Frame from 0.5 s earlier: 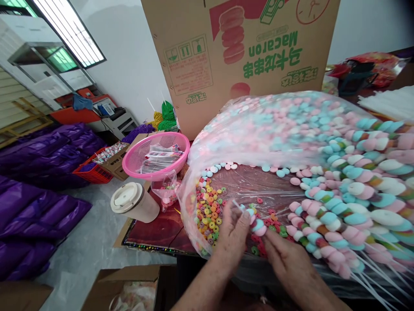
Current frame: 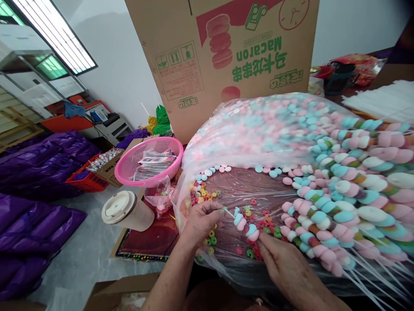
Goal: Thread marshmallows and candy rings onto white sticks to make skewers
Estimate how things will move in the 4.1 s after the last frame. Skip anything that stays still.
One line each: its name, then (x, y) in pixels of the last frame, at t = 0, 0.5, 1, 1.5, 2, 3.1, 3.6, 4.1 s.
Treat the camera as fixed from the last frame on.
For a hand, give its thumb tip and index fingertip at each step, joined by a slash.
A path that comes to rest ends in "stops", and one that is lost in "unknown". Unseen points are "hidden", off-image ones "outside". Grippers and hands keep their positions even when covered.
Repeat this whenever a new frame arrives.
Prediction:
marshmallow skewer on white stick: (248, 228) (250, 224) (248, 226) (249, 227) (259, 218) (256, 229) (259, 226) (256, 226)
small stack of pastel marshmallows: (240, 221) (243, 217) (240, 220) (243, 220) (253, 211) (249, 222) (251, 218) (248, 218)
left hand: (223, 209)/(224, 211) (227, 216)/(230, 205) (227, 209)/(226, 208) (236, 228)/(245, 224) (211, 175)/(214, 175) (226, 220)/(228, 221) (233, 223)/(236, 212) (221, 199)/(224, 201)
right hand: (263, 241)/(259, 253) (263, 239)/(259, 251) (264, 242)/(258, 251) (260, 242)/(256, 252) (267, 236)/(263, 245) (266, 244)/(269, 261) (270, 240)/(273, 258) (266, 239)/(269, 257)

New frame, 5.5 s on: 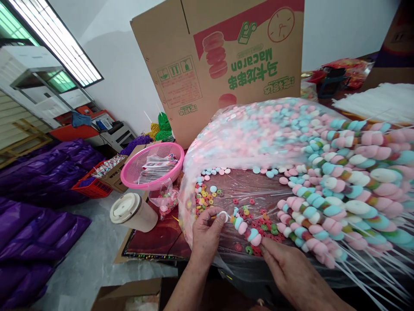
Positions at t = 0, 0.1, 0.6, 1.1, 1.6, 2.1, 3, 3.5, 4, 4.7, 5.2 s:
marshmallow skewer on white stick: (248, 232) (250, 233) (249, 234) (250, 235) (253, 235) (252, 237) (253, 232) (250, 234) (244, 232) (230, 230) (324, 201)
small stack of pastel marshmallows: (241, 225) (242, 226) (242, 227) (242, 229) (245, 229) (244, 232) (245, 228) (242, 228) (238, 227) (226, 227) hidden
white marshmallow: (223, 216) (221, 215) (228, 215) (227, 217) (227, 217) (231, 222) (231, 218) (232, 217) (227, 217) (221, 217) hidden
left hand: (226, 215)/(222, 211) (224, 215)/(221, 211) (234, 221)/(227, 211) (230, 220)/(226, 212) (228, 220)/(225, 214) (228, 228)/(233, 219) (230, 219)/(227, 210) (234, 223)/(233, 210) (231, 228)/(236, 215) (215, 200)/(222, 210) (226, 204)/(221, 194)
right hand: (265, 249)/(262, 260) (266, 251)/(261, 259) (269, 253)/(264, 261) (272, 254)/(265, 261) (274, 255)/(266, 263) (272, 256)/(264, 263) (272, 249)/(264, 257) (270, 252)/(260, 256) (262, 246)/(252, 249) (243, 248)/(234, 254) (343, 215)/(341, 220)

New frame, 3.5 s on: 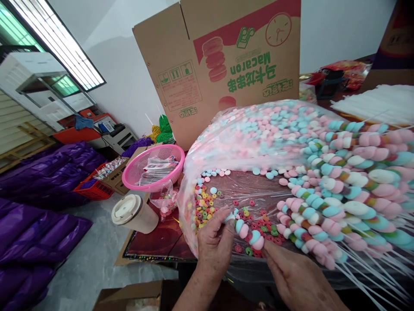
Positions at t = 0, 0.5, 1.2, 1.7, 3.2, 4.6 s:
marshmallow skewer on white stick: (250, 235) (244, 233) (230, 231) (322, 201) hidden hidden
small stack of pastel marshmallows: (242, 229) (238, 228) (226, 228) hidden hidden hidden
white marshmallow: (231, 218) (227, 218) (221, 218) hidden hidden hidden
handful of red candy rings: (262, 225) (262, 225) (262, 225) (262, 225) (243, 232) (225, 215)
left hand: (233, 224)/(232, 211) (230, 229)/(235, 216) (215, 201)/(221, 211) (226, 206)/(220, 195) (252, 250)/(242, 207) (231, 193)/(235, 198)
right hand: (269, 253)/(259, 257) (262, 247)/(251, 250) (242, 249)/(233, 255) (341, 216)/(339, 221) (249, 211)/(245, 211) (232, 203)/(226, 203)

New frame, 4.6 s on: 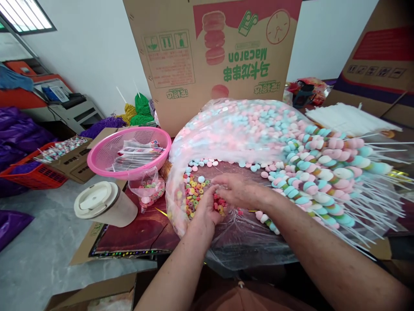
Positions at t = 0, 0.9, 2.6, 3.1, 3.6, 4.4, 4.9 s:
handful of red candy rings: (220, 205) (214, 210) hidden hidden hidden hidden hidden
left hand: (222, 184)/(225, 188) (213, 188)/(217, 194) (155, 175)/(158, 176) (158, 216)/(161, 217) (194, 202)/(194, 198) (201, 210)/(204, 213) (199, 196)/(200, 196)
right hand: (224, 193)/(217, 193) (219, 198)/(217, 200) (146, 170)/(151, 169) (239, 187)/(237, 185) (231, 219)/(226, 204) (212, 195)/(213, 191) (221, 184)/(216, 182)

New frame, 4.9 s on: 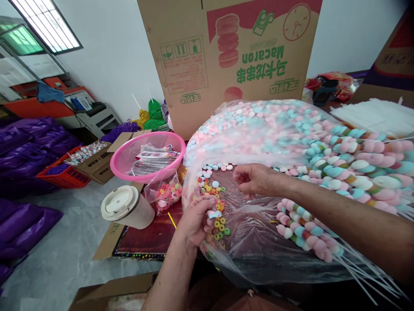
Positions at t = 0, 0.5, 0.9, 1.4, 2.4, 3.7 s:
small handful of candy scraps: (213, 214) (183, 213) (194, 219) (167, 197) hidden hidden
left hand: (217, 202)/(218, 202) (182, 199)/(183, 199) (191, 205)/(196, 205) (167, 186)/(168, 189) (168, 182)/(166, 186) (238, 232)/(238, 221)
right hand: (239, 190)/(234, 188) (217, 193)/(219, 190) (217, 193)/(218, 188) (216, 200)/(221, 201) (181, 181)/(180, 181) outside

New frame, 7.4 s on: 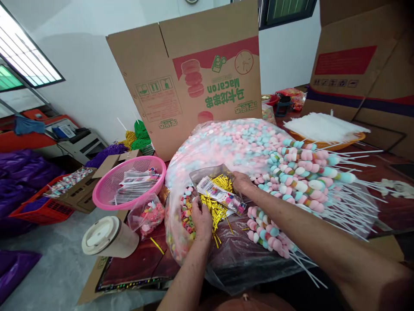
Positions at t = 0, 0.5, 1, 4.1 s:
stack of printed wrappers: (221, 194) (211, 189) (209, 177) (231, 234)
left hand: (205, 204)/(201, 195) (222, 232)/(220, 216) (212, 199)/(215, 190) (222, 239)/(217, 231)
right hand: (228, 182)/(230, 178) (220, 193)/(222, 189) (217, 182)/(219, 178) unknown

